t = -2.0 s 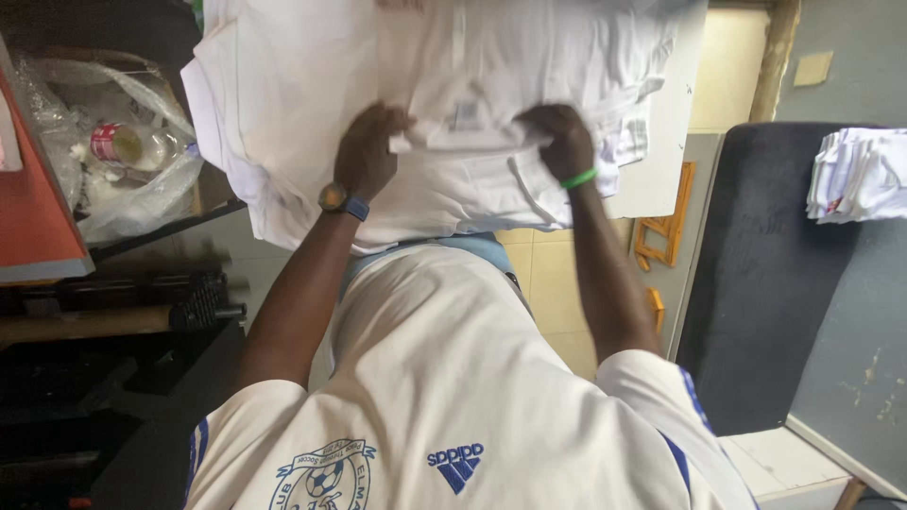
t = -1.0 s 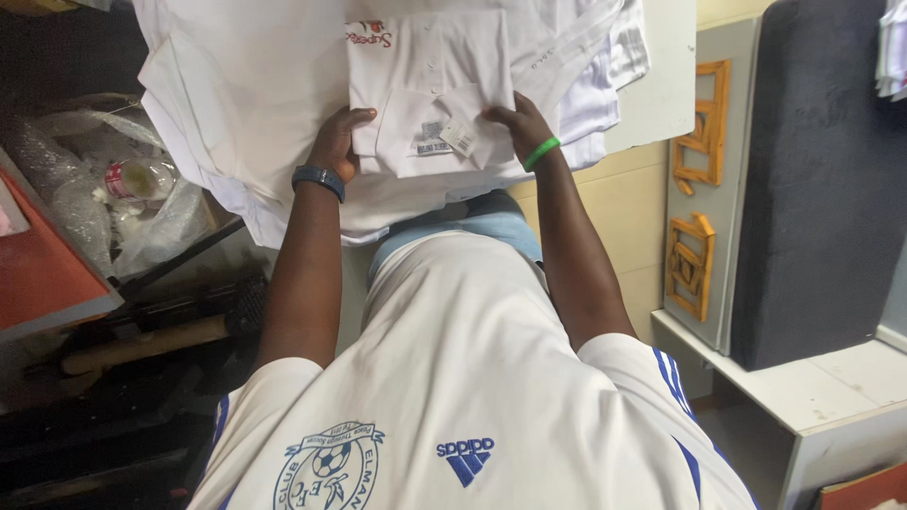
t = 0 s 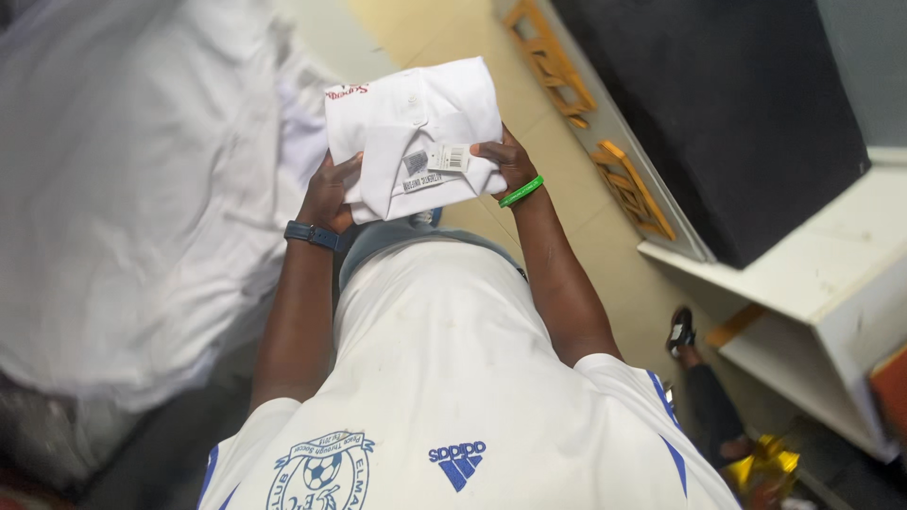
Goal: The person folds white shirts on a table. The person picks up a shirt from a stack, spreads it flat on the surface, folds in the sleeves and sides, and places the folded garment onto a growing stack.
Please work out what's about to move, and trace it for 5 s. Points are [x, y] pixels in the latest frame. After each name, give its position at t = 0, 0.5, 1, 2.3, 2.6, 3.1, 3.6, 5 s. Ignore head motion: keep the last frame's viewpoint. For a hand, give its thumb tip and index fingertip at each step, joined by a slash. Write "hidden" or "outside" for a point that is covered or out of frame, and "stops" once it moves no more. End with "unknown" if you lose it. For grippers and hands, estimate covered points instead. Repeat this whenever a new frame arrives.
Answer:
white polo shirt with red logo and tag: [412, 137] [540, 89] outside outside outside outside outside outside
left hand: [364, 157]/[358, 131] [538, 34]/[526, 21] outside outside outside outside outside outside
right hand: [464, 153]/[466, 113] [593, 113]/[605, 93] outside outside outside outside outside [619, 46]/[617, 49]

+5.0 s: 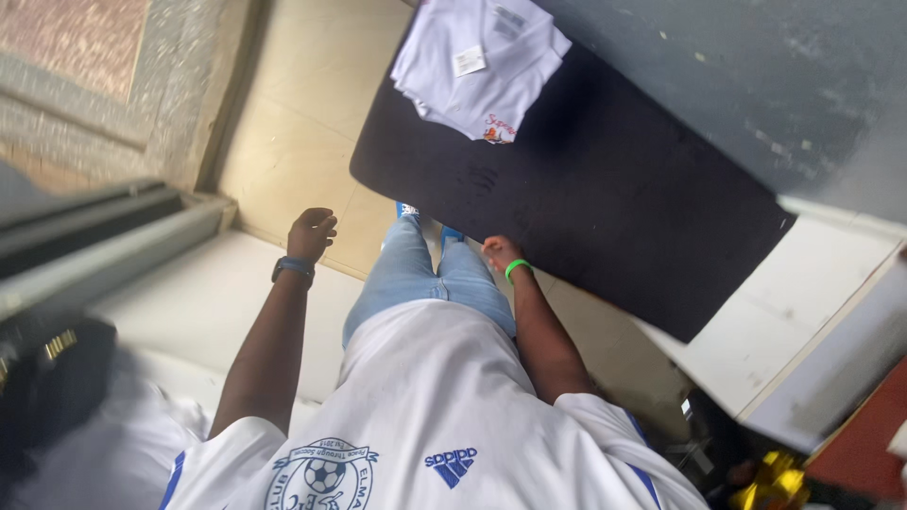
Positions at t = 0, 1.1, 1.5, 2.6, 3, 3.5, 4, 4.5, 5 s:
left hand: [337, 218]/[331, 212] outside outside outside outside outside outside outside outside
right hand: [483, 247]/[485, 243] [374, 369]/[373, 353] outside [321, 433]/[322, 418] [317, 440]/[322, 432] [309, 465]/[313, 456] [335, 456]/[334, 446] [349, 439]/[357, 416] [273, 480]/[277, 478]

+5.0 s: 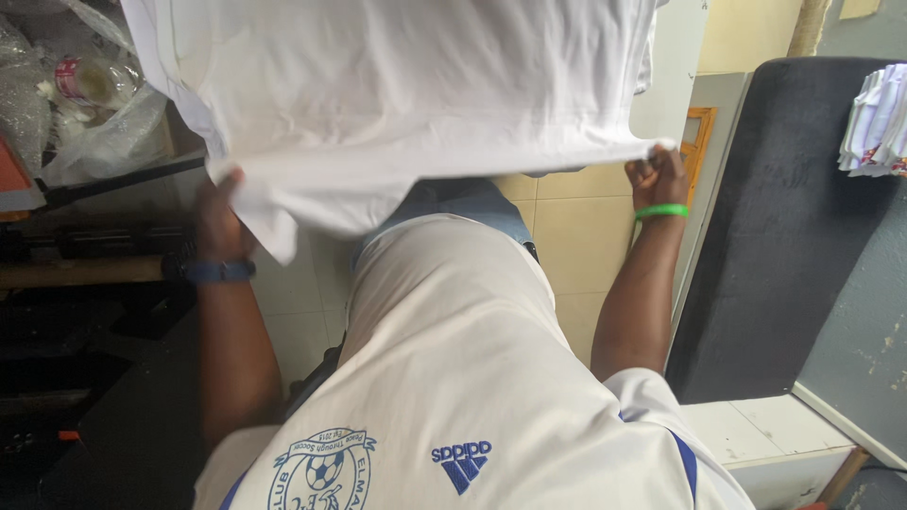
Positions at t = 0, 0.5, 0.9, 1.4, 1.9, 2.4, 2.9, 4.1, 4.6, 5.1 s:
white polo shirt with red logo: [418, 85] [436, 34] [432, 34] [433, 37] [432, 42] [426, 54] [416, 51] [355, 39] [332, 27] [353, 35]
left hand: [251, 167]/[250, 156] [240, 88]/[223, 73] [241, 127]/[227, 125] [222, 125]/[210, 129] [229, 120]/[224, 125] [223, 137]/[220, 150] [243, 138]/[211, 132] [223, 135]/[212, 128] [201, 127]/[201, 128] [213, 114]/[217, 130]
right hand: [656, 145]/[657, 148] [647, 46]/[648, 43] [630, 69]/[644, 66] [627, 92]/[627, 102] [632, 89]/[636, 96] [645, 106]/[661, 99] [606, 73]/[626, 53] outside unknown

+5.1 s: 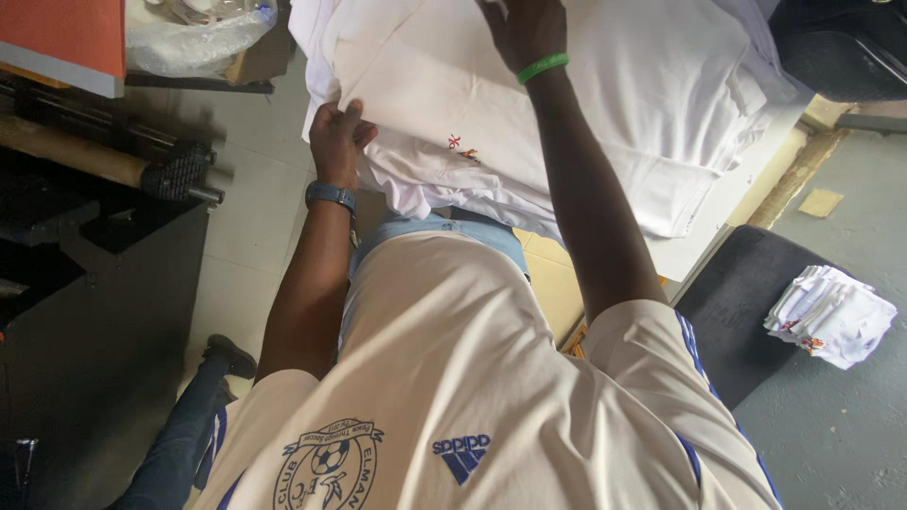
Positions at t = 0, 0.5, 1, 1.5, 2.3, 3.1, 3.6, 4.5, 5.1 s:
white polo shirt with red logo: [524, 99] [537, 109] [542, 113] [560, 111] [568, 126] stops
left hand: [358, 99]/[348, 110] [355, 105]/[340, 102] [433, 78]/[429, 55] [435, 118]/[443, 95] [419, 134]/[430, 127] [399, 142]/[410, 134] [416, 151]/[429, 132] [437, 154]/[443, 152] [422, 156]/[426, 156]

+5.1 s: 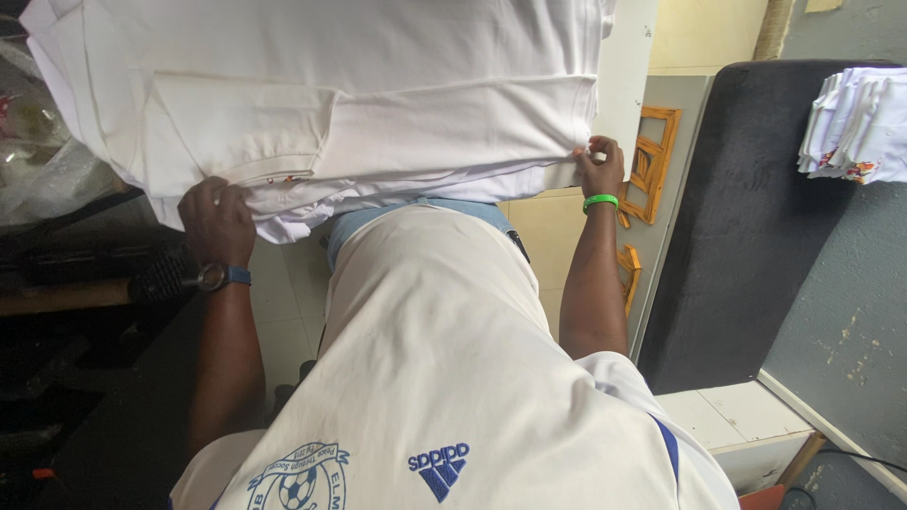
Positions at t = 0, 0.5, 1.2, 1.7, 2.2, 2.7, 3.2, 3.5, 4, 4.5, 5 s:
white polo shirt with red logo: [361, 92] [360, 93] [354, 87] [361, 85] [357, 46] [377, 75] [378, 84] [372, 85] [358, 88] [347, 96] [353, 100]
left hand: [234, 194]/[234, 193] [238, 177]/[242, 189] [192, 81]/[184, 59] unknown
right hand: [577, 149]/[590, 143] [580, 81]/[586, 64] outside outside outside [593, 55]/[575, 59] [593, 77]/[576, 68] [560, 79]/[555, 60] [390, 42]/[392, 34] [369, 126]/[358, 118] [376, 105]/[353, 110]

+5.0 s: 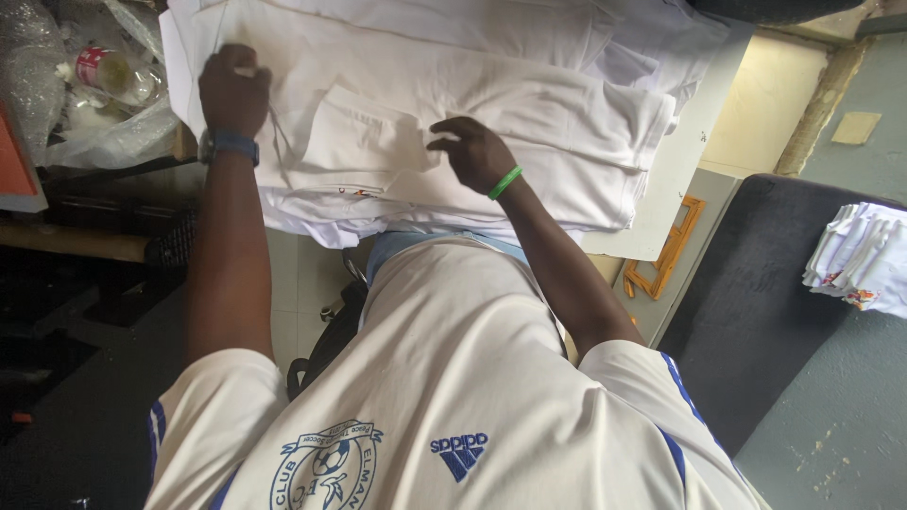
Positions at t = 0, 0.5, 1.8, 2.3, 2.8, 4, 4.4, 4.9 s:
left hand: [261, 73]/[258, 61] [262, 16]/[255, 8] [247, 6]/outside [324, 91]/[309, 71] [307, 33]/[304, 42] [303, 79]/[286, 50] [436, 147]/[444, 122] [468, 184]/[475, 164]
right hand: [454, 145]/[433, 144] [662, 119]/[667, 90] [674, 110]/[678, 103] [444, 125]/[449, 108] [411, 72]/[420, 61] [472, 117]/[477, 93] [628, 203]/[636, 210] [604, 215]/[608, 226]

